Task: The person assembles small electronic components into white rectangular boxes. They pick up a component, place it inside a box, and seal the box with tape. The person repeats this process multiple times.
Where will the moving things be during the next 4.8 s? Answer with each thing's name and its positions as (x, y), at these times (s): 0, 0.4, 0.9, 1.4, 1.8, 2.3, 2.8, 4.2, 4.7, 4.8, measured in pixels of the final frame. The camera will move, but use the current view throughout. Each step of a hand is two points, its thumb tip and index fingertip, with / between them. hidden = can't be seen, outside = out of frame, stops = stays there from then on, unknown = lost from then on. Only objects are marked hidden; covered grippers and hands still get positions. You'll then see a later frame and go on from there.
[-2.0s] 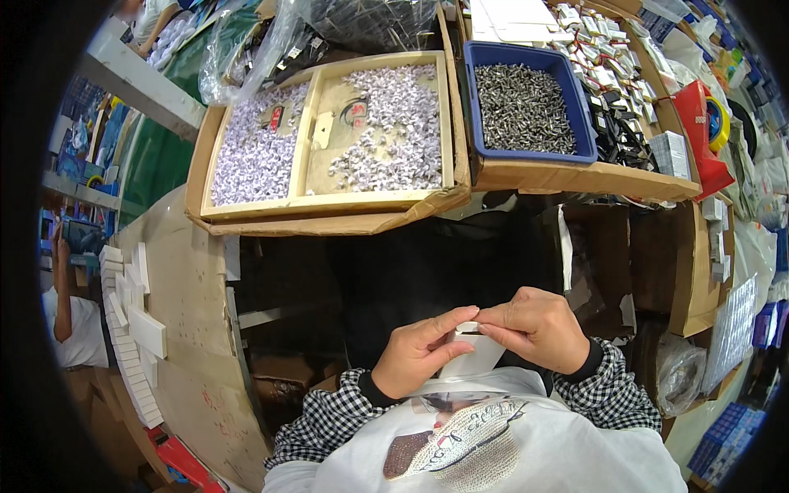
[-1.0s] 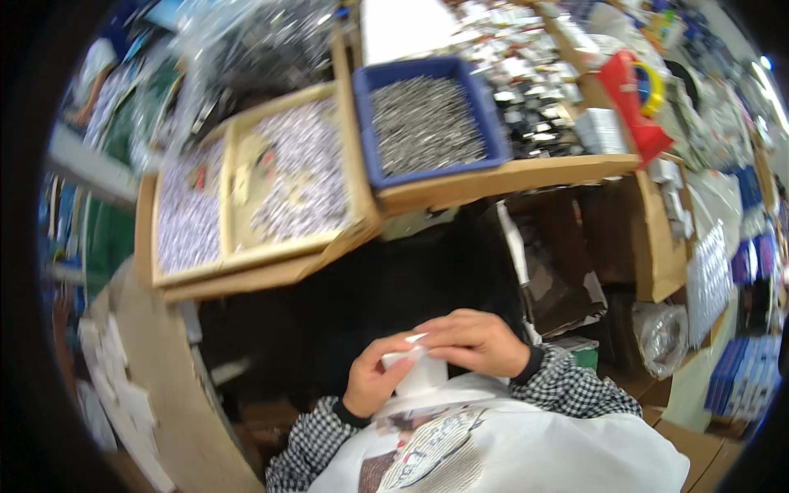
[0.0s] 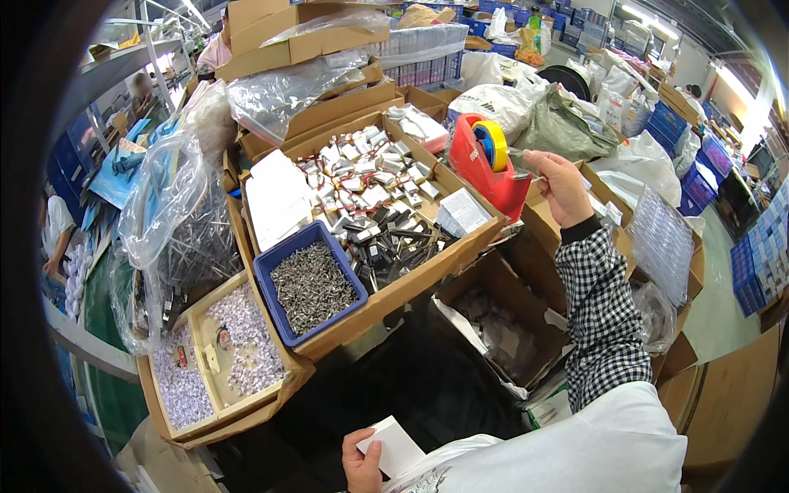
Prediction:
small white cardboard box: (392, 447) (390, 449) (391, 449) (401, 447) (393, 448) (396, 450) (401, 450) (389, 447) outside outside
piece of clear tape: (517, 153) (526, 178) (511, 226) (386, 423) (376, 437) (372, 441) hidden hidden hidden hidden
left hand: (380, 444)/(374, 431) (378, 445)/(371, 432) (377, 448)/(365, 434) (384, 455)/(368, 437) (383, 461)/(351, 437) (380, 461)/(365, 439) (385, 451)/(369, 439) (372, 448)/(355, 434) unknown
right hand: (532, 153)/(527, 156) (542, 181)/(534, 184) (528, 217)/(521, 220) (389, 427)/(379, 407) (381, 435)/(378, 418) (377, 440)/(378, 424) (396, 458)/(386, 434) (406, 415)/(396, 418) (397, 430)/(390, 436) (399, 428)/(397, 436)

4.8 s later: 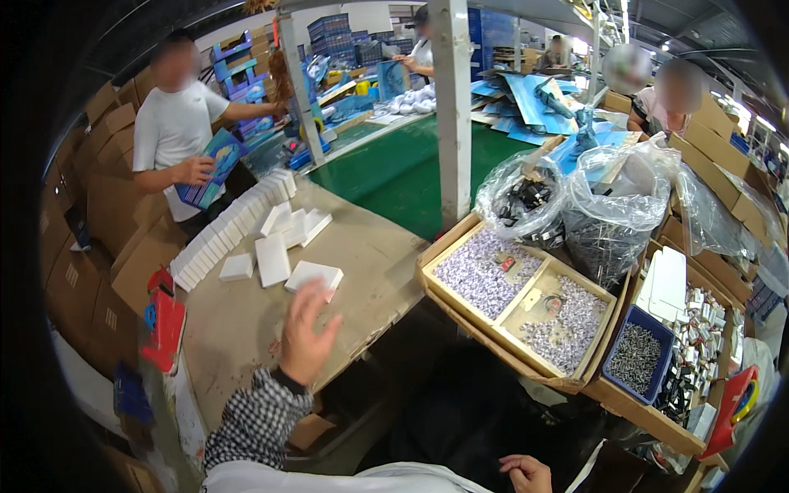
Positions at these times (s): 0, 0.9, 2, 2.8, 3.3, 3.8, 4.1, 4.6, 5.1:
left hand: (341, 321)/(337, 297) (329, 433)/(332, 435) (357, 451)/(355, 452) (508, 439)/(513, 443) (512, 437)/(524, 438) (556, 394)/(581, 382) (564, 397)/(579, 388) (528, 379)/(525, 389) (528, 413)/(528, 419)
right hand: (516, 466)/(507, 466) outside (561, 472)/(557, 470) (513, 435)/(518, 420) (522, 427)/(520, 418) (570, 382)/(558, 372) (572, 384)/(560, 372) (676, 362)/(675, 356) (681, 289)/(686, 301)

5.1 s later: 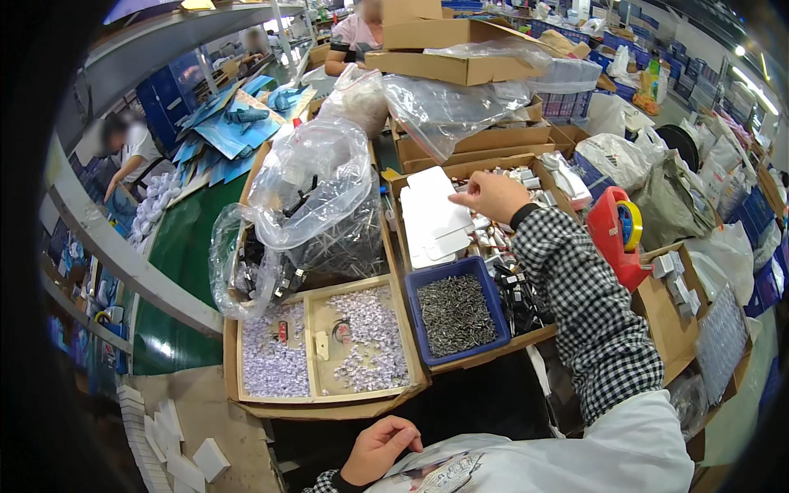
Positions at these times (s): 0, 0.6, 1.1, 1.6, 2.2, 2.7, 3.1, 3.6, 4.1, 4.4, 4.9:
small white cardboard box: (438, 202) (415, 326) (370, 428) (350, 396) (378, 384) (378, 381) (394, 380) (438, 414) (449, 449) (449, 450) (452, 457)
left hand: (411, 432)/(418, 434) (378, 444)/(382, 379) outside/(413, 425) (377, 422)/(311, 364) (414, 425)/(350, 364) (412, 406)/(340, 369) (407, 406)/(360, 372) (422, 439)/(410, 409) (438, 455)/(430, 433) (437, 451)/(431, 439) (439, 453)/(439, 443)
right hand: (458, 200)/(476, 200) (456, 310)/(463, 319) (407, 415)/(407, 411) (378, 400)/(350, 351) (398, 419)/(370, 357) (404, 392)/(389, 363) (419, 386)/(406, 350) (456, 412)/(460, 372) (466, 439)/(462, 422) (464, 433)/(457, 418) (470, 442)/(463, 435)

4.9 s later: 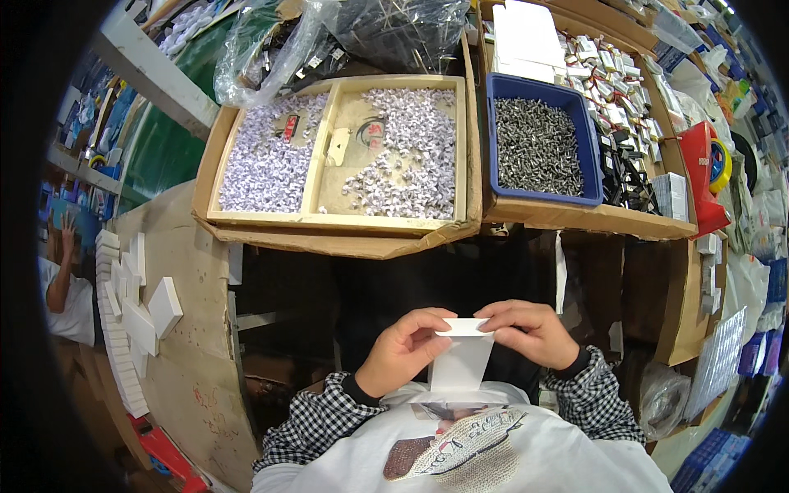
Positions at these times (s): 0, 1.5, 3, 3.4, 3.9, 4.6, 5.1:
small white cardboard box: (462, 354) (461, 324) (448, 353) stops
left hand: (446, 343)/(451, 328) (485, 345)/(436, 283) (439, 342)/(439, 322) (442, 336)/(440, 315) (447, 333)/(448, 313) (439, 334)/(437, 312) (440, 333)/(439, 312)
right hand: (491, 338)/(484, 326) (470, 324)/(460, 295) (468, 341)/(460, 317) (716, 235)/(716, 229) (725, 207)/(718, 202) (736, 217)/(728, 216) (725, 234)/(718, 227)

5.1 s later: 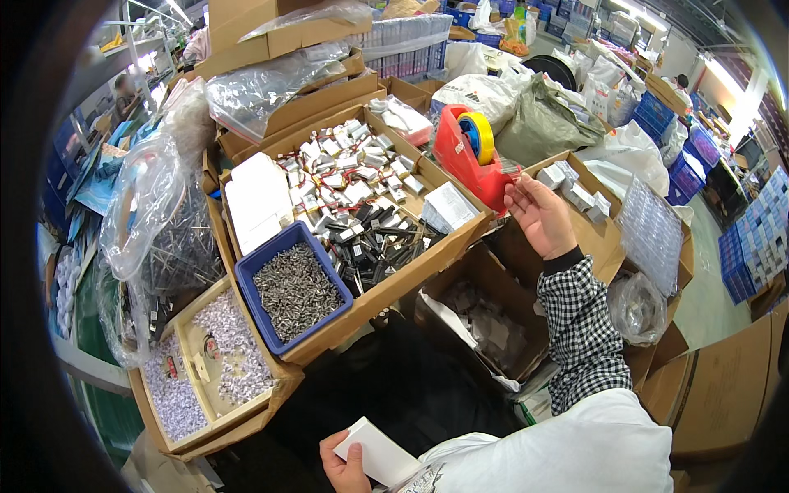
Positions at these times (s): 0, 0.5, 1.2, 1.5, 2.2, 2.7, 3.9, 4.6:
small white cardboard box: (378, 454) (379, 455) (376, 460) (372, 459) (376, 456) (368, 434) (403, 439) (389, 435)
piece of clear tape: (512, 174) (498, 197) (359, 429) (361, 440) (368, 440) hidden hidden hidden
folded paper leaflet: hidden hidden hidden hidden hidden hidden (444, 210) (429, 196)
left hand: (358, 445)/(347, 432) (362, 451)/(342, 432) (371, 455)/(355, 444) (372, 455)/(345, 439) (367, 449)/(360, 442) (376, 446)/(324, 412) (418, 461)/(395, 418) (406, 456)/(381, 415)
right hand: (529, 178)/(519, 179) (514, 196)/(504, 192) (370, 435)/(360, 426) (368, 437)/(364, 417) (376, 454)/(373, 432) (373, 430)/(365, 398) (458, 198)/(444, 189) (443, 174)/(445, 164)

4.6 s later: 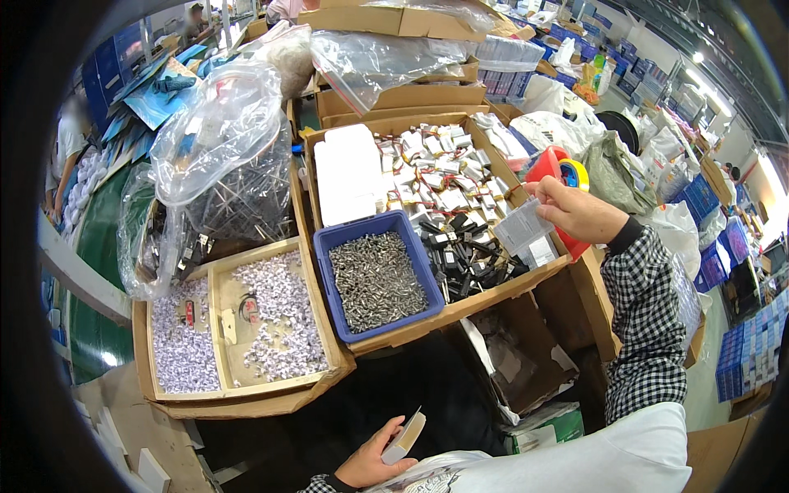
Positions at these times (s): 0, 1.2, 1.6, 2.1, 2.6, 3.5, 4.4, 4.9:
small white cardboard box: (403, 439) hidden (391, 438) (377, 433) (375, 442) (389, 438) (373, 439) (372, 440)
folded paper leaflet: (523, 226) (410, 162) (420, 180) (399, 229) (363, 404) hidden hidden hidden
right hand: (542, 210)/(545, 201) (408, 156)/(410, 154) (428, 165)/(429, 153) (418, 214)/(411, 188) (371, 391)/(364, 376) (485, 244)/(485, 238) (462, 230)/(460, 224) (454, 238)/(454, 229)

